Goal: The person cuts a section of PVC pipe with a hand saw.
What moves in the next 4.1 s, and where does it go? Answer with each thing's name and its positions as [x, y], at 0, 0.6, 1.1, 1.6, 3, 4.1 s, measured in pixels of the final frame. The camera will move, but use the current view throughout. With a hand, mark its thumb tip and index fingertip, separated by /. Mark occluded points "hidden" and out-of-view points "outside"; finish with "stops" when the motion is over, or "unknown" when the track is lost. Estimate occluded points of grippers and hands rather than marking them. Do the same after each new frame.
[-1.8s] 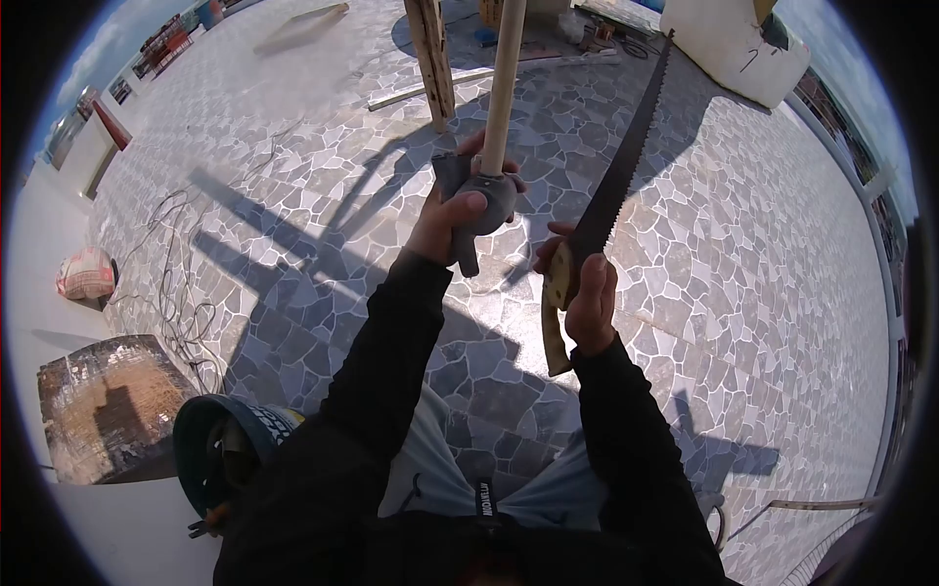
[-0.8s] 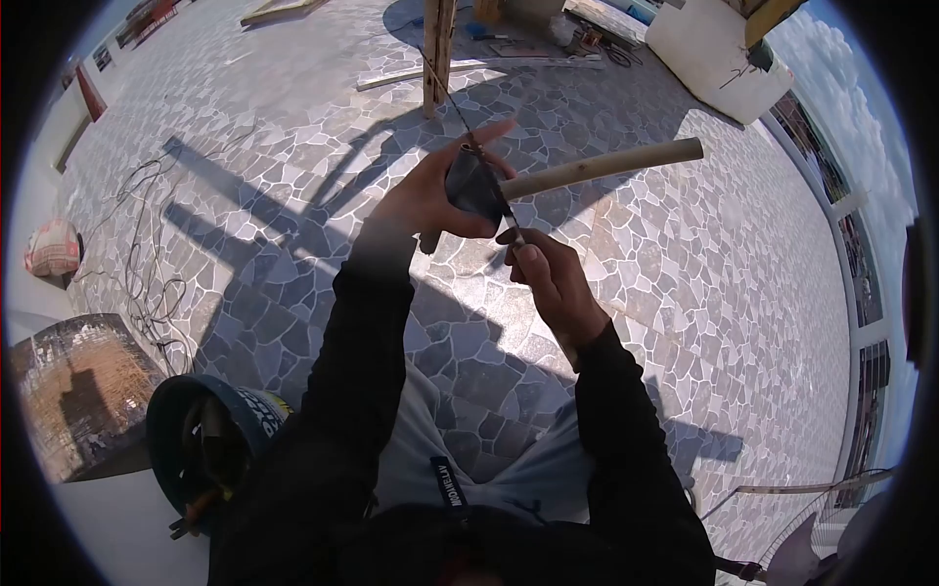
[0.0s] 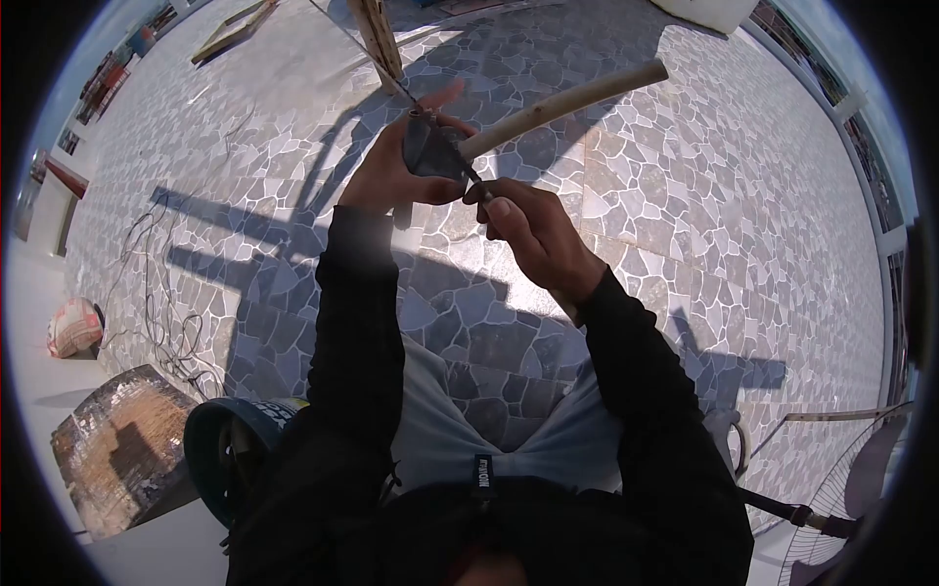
hand saw with yellow handle: [467, 167] [462, 166] [448, 160] [509, 144] [197, 436] [203, 443]
cream PVC pipe with gray fitting: [475, 146] [468, 143] [459, 150] [453, 123] [431, 104] [435, 118]
left hand: [457, 196]/[456, 89] [451, 190]/[452, 92] [440, 197]/[440, 96] [447, 172]/[429, 99] [444, 151]/[406, 103] [438, 159]/[403, 100]
right hand: [497, 200]/[477, 205] [491, 198]/[477, 206] [474, 200]/[463, 212] [510, 169]/[475, 181] [197, 464]/[202, 459] [216, 455]/[213, 458]

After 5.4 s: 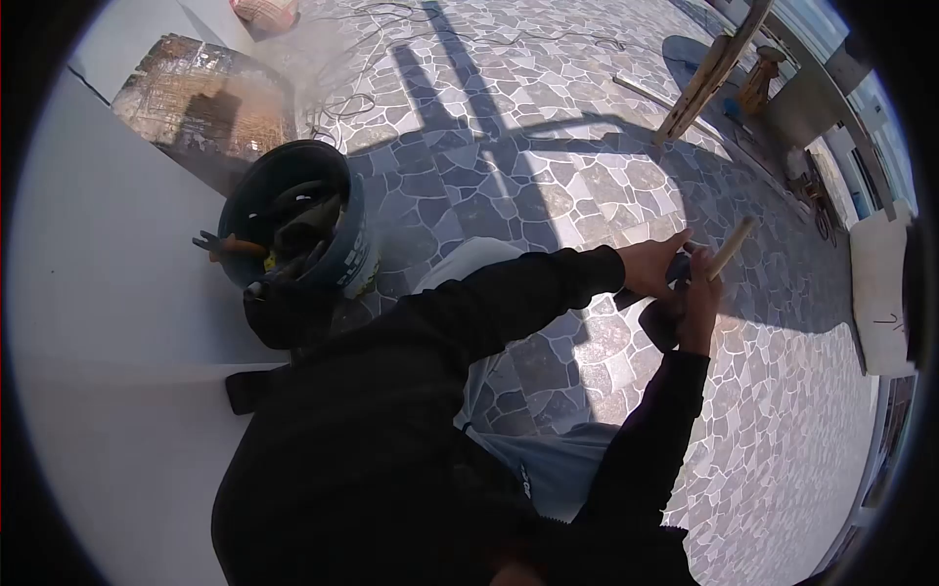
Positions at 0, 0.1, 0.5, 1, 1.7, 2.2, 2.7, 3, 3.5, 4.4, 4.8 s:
cream PVC pipe with gray fitting: [707, 272] [681, 269] [671, 255] [663, 271] [660, 307] [660, 301] [663, 298] [659, 297] [653, 295] [651, 299] [644, 300]
black cap with white logo: [289, 315] [289, 315] [289, 315] [289, 315] [274, 312] [249, 305] [223, 291] [198, 279] [171, 293] [217, 293] [227, 298]
rusty gray pipe assembly: [293, 267] [293, 267] hidden hidden [288, 275] [283, 235] [260, 238] [234, 225] [207, 241] [249, 262] [259, 263]
left hand: [674, 309]/[684, 229] [659, 313]/[658, 224] [416, 227]/[424, 179] [310, 296]/[317, 251] [279, 293]/[298, 257] [262, 249]/[282, 240] [240, 260]/[260, 249] [207, 246]/[235, 235] [175, 262]/[208, 253] [220, 273]/[253, 259] [197, 288]/[227, 241]
right hand: [697, 247]/[682, 251] [663, 249]/[655, 252] [652, 242]/[649, 242] [644, 261]/[643, 265] [645, 300]/[644, 305] [647, 293]/[644, 299] [648, 291]/[645, 297] [642, 292]/[641, 299] [638, 291]/[636, 297] stops

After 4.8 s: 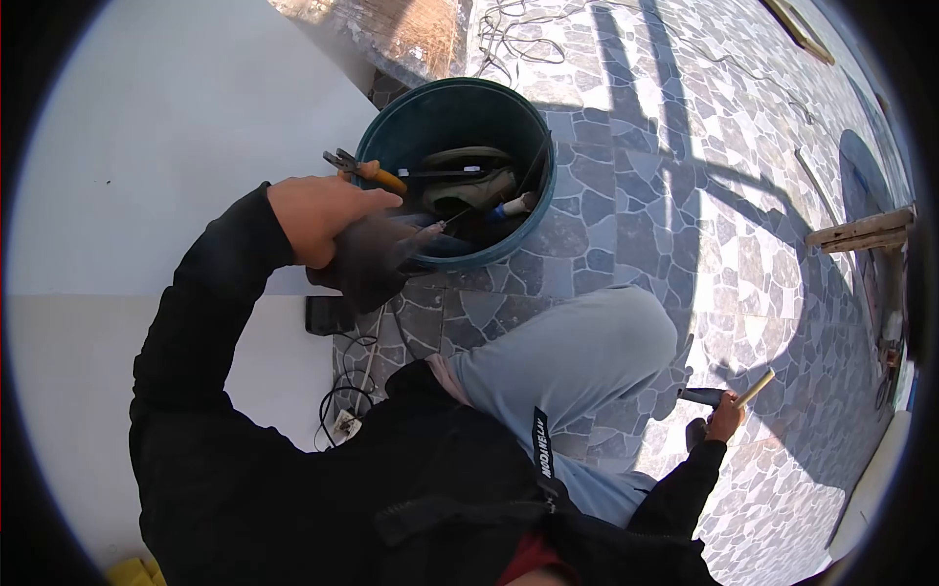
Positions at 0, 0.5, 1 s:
rusty gray pipe assembly: [418, 234] [401, 208] [372, 181]
left hand: [324, 239]/[381, 190] [345, 260]/[367, 176] [334, 163]/[325, 139]

